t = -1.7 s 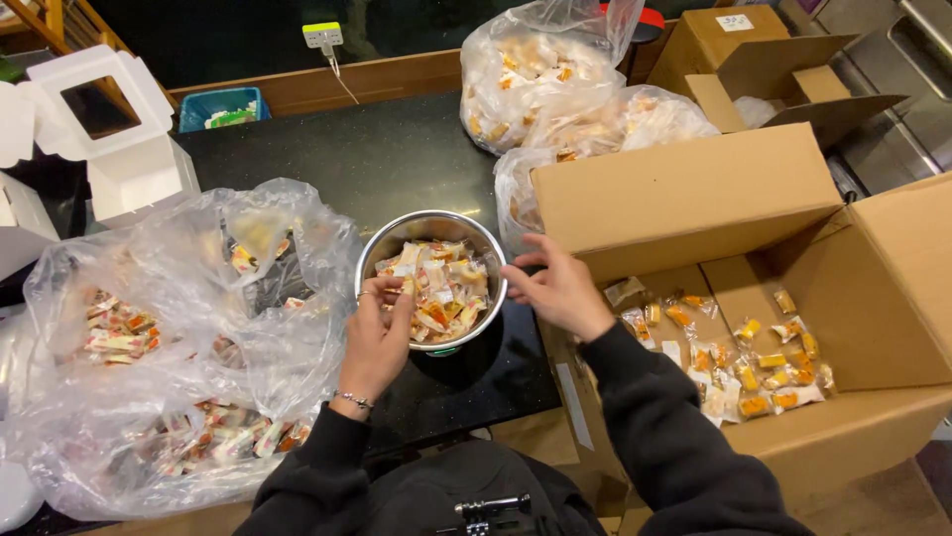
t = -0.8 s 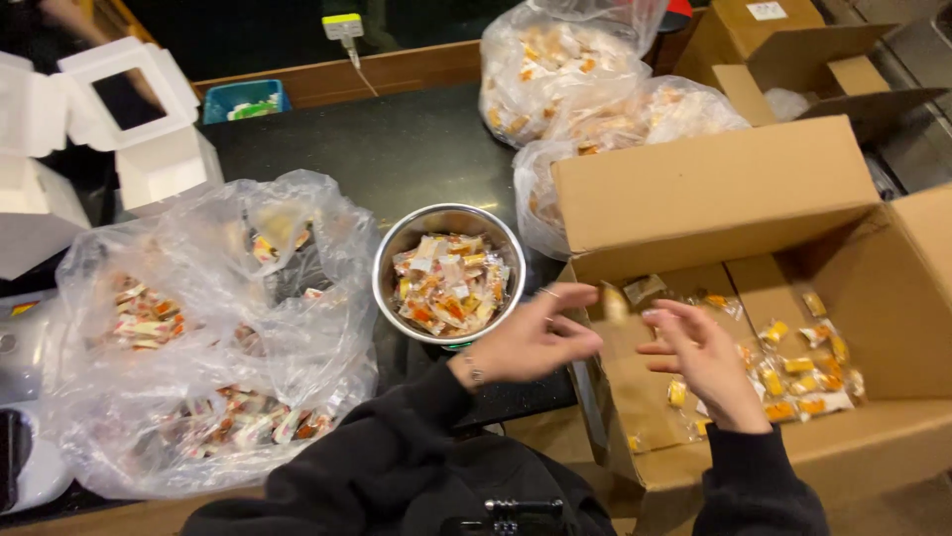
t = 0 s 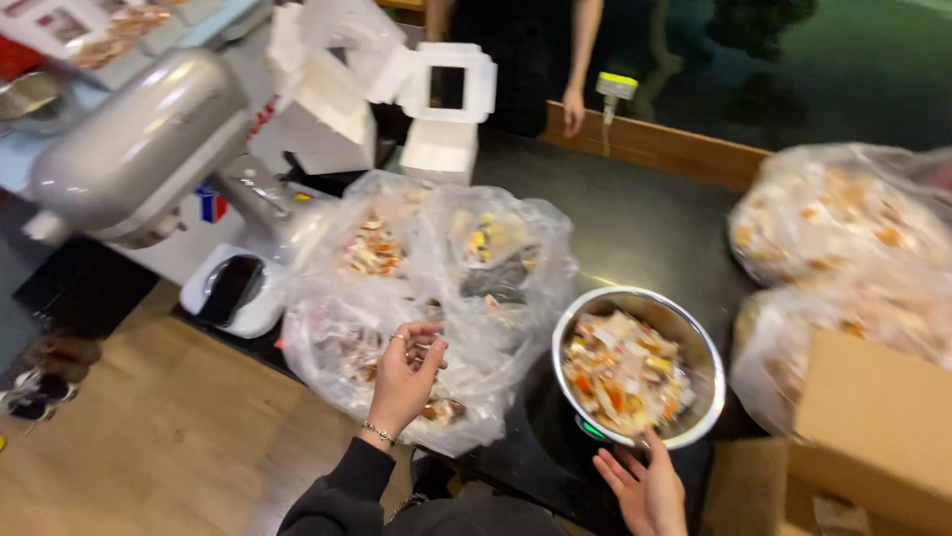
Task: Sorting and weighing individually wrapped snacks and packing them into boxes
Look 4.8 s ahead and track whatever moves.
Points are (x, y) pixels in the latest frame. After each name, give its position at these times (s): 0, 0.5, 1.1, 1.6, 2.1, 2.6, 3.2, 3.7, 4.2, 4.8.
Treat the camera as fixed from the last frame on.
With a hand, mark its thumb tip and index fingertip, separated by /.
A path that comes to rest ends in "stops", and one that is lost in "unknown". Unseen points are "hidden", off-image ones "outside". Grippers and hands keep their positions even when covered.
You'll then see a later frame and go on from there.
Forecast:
stainless steel bowl: (638, 366) (631, 312) (621, 237) (556, 135) (543, 120) (512, 101) (512, 111) (525, 114) (516, 105) (526, 116)
white box with window lid: (443, 116) (443, 116) (456, 121) (503, 138) (490, 131) stops
pile of assorted wrapped snacks: (625, 372) (619, 318) (611, 243) (557, 146) (521, 138) (493, 148) (487, 149) (497, 153) (485, 142) (510, 178)
left hand: (438, 343)/(436, 333) (359, 226)/(356, 218) (453, 177)/(446, 188) (487, 197)/(479, 203) (504, 195)/(484, 149) (502, 202)/(480, 163) (499, 175)/(486, 162) (494, 177)/(493, 156) (512, 169)/(496, 126) (519, 193)/(500, 154)

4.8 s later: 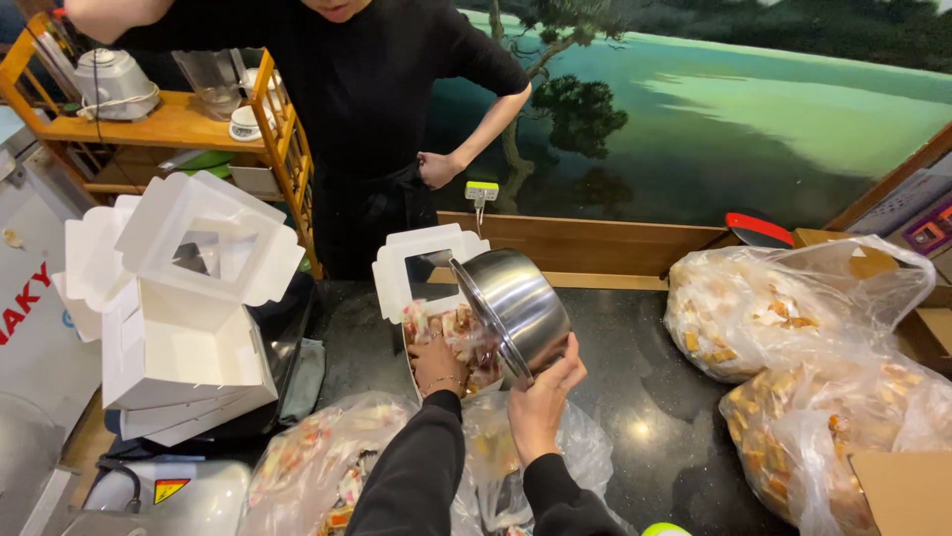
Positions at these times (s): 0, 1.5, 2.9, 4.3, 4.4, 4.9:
stainless steel bowl: (510, 314) (610, 321) (647, 388) (664, 411) (664, 411) hidden
white box with window lid: (437, 305) (451, 312) (442, 314) (408, 307) (379, 353) outside
pile of assorted wrapped snacks: (454, 342) (459, 352) (450, 354) (415, 364) (386, 426) outside
left hand: (468, 356)/(433, 318) (480, 390)/(485, 338) (430, 339)/(419, 338) (358, 368)/(348, 355) (314, 438)/(301, 418) outside
right hand: (516, 376)/(570, 335) (610, 387)/(660, 363) (658, 447)/(678, 440) (556, 405)/(567, 380) (520, 433)/(516, 392) outside

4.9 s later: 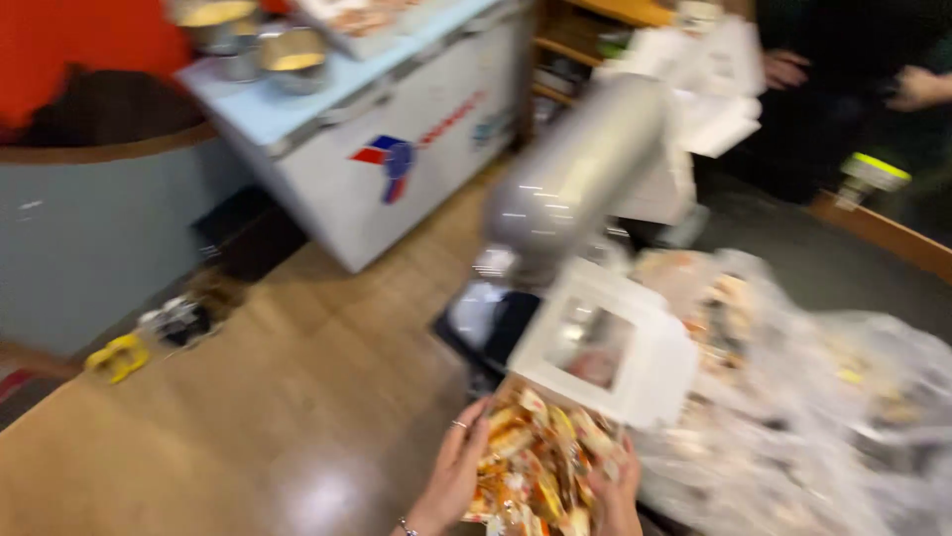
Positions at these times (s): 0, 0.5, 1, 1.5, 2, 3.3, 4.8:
white box with window lid: (573, 402) (418, 315) (351, 174) (366, 76) (371, 60) (324, 31) hidden
small steel bowl of yellow batter: (295, 60) (295, 60) (295, 60) (295, 60) (288, 79) (271, 143) hidden
pile of assorted wrapped snacks: (538, 469) (396, 363) (340, 218) (353, 114) (370, 91) (336, 50) hidden
left hand: (485, 422)/(493, 396) (336, 335)/(353, 320) (288, 191)/(303, 189) (306, 110)/(302, 119) (257, 94)/(260, 102) (281, 178)/(298, 187) outside/(645, 534)
right hand: (613, 440)/(612, 424) (430, 366)/(469, 351) (380, 200)/(390, 218) (373, 101)/(375, 108) (388, 70)/(386, 82) (384, 40)/(382, 55) outside

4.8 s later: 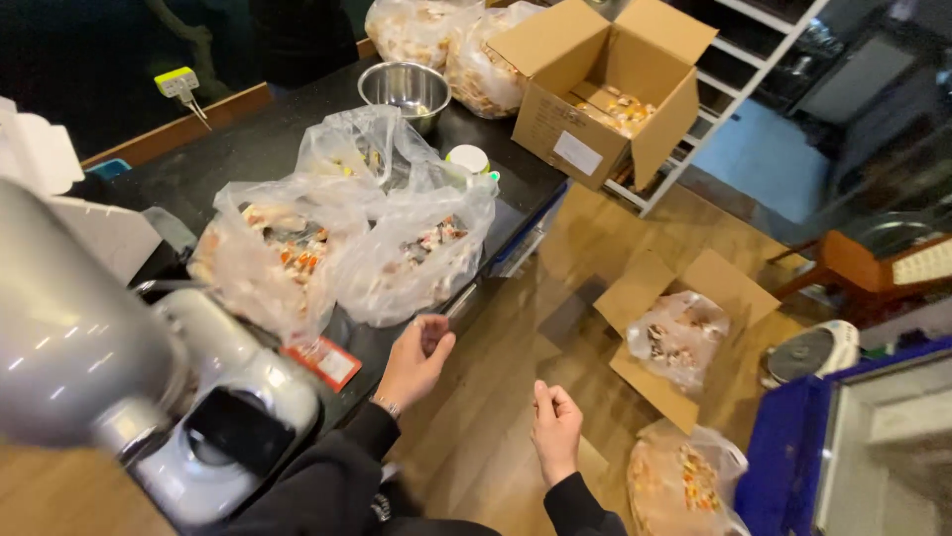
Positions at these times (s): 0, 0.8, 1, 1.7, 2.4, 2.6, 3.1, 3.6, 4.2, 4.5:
stainless steel bowl: (403, 95) (403, 95) (403, 95) (398, 104) (469, 120) stops
green and white kitchen scale: (470, 165) (470, 165) (466, 161) (471, 163) (491, 173) stops
clear plastic bag of brown wrapped snacks: (416, 256) (404, 261) (394, 255) (370, 288) (370, 288) (370, 288) (370, 288) (391, 278) (397, 272) (380, 220)
left hand: (447, 336)/(443, 325) (382, 239)/(357, 233) (381, 241)/(344, 224) (400, 136)/(392, 143) (470, 161)/(457, 166) (468, 162)/(458, 176) (450, 201)/(447, 206) (467, 246)/(459, 259) (415, 257)/(394, 294) (391, 202)/(385, 246)
right hand: (538, 383)/(542, 414) (497, 187)/(506, 174) (466, 180)/(474, 142) (492, 201)/(485, 160) (495, 205)/(490, 176) (499, 206)/(495, 182) (503, 209)/(505, 192) (455, 226)/(444, 224) (416, 239)/(412, 224) (414, 192)/(386, 150)

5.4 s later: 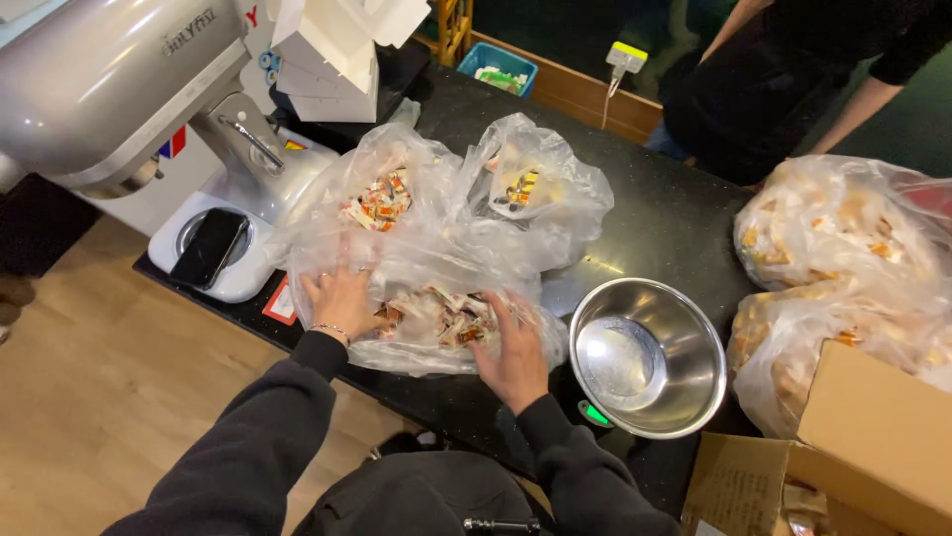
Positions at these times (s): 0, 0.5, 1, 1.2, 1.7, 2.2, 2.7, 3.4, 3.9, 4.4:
clear plastic bag of brown wrapped snacks: (424, 305) (418, 323) (409, 314) (412, 318) (437, 334) (437, 334) (426, 325) (437, 329) stops
handful of wrapped snacks: hidden hidden hidden (445, 300) (633, 334) (628, 343) (628, 343) (628, 343) hidden hidden
handful of wrapped snacks: hidden hidden hidden hidden hidden hidden hidden (458, 329) (603, 342) (621, 327)
left hand: (391, 332)/(376, 268) (401, 316)/(394, 295) (377, 298)/(376, 283) (371, 289)/(371, 275) (382, 224)/(380, 222) (459, 373)/(450, 355) (407, 320)/(376, 326) (398, 280)/(391, 287) (362, 268)/(379, 299) (404, 215)/(398, 209)
right hand: (471, 345)/(488, 289) (449, 334)/(464, 313) (399, 305)/(400, 304) (419, 335)/(418, 323) (610, 360)/(614, 338) (554, 347)/(562, 339) (408, 315)/(427, 299) (430, 344)/(444, 319) (623, 352)/(637, 344) (623, 325)/(636, 325)

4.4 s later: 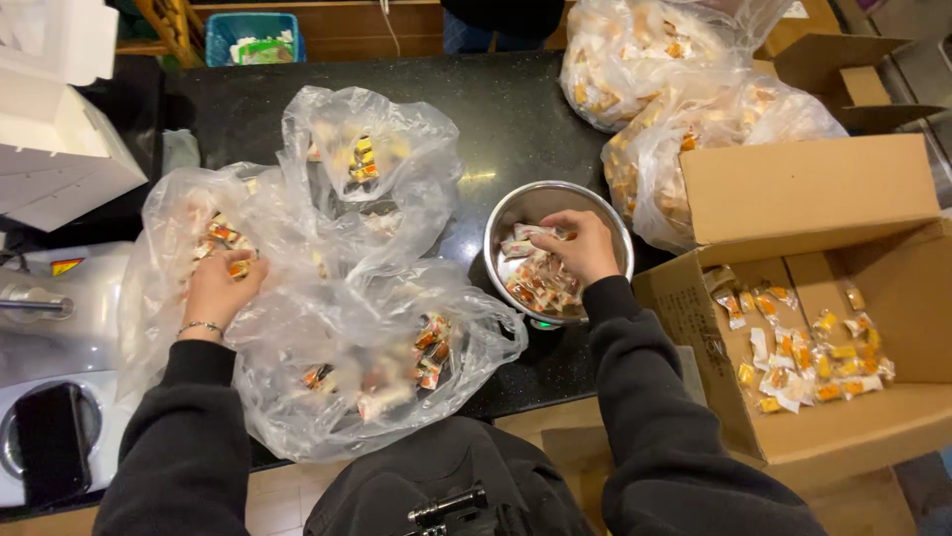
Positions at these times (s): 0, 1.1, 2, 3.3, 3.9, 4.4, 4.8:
clear plastic bag of brown wrapped snacks: (379, 362) (379, 362) (379, 362) (334, 351) (382, 340) (420, 321) (448, 353)
handful of orange and white wrapped snacks: (231, 256) (229, 255) (195, 265) (541, 245) (558, 257) stops
handful of orange and white wrapped snacks: hidden hidden hidden hidden hidden (199, 217) (182, 228)
few white wrapped snacks: hidden (544, 249) (497, 334) hidden hidden hidden hidden
left hand: (263, 261)/(252, 258) (282, 289)/(249, 257) (214, 276)/(197, 261) (568, 264)/(559, 231) (249, 258)/(236, 232) (226, 220)/(223, 215) (219, 246)/(218, 258)
right hand: (533, 239)/(543, 231) (515, 275)/(547, 225) (507, 349)/(497, 334) (473, 374)/(464, 360) (474, 344)/(459, 345) (487, 361)/(478, 362) (522, 340)/(510, 340)

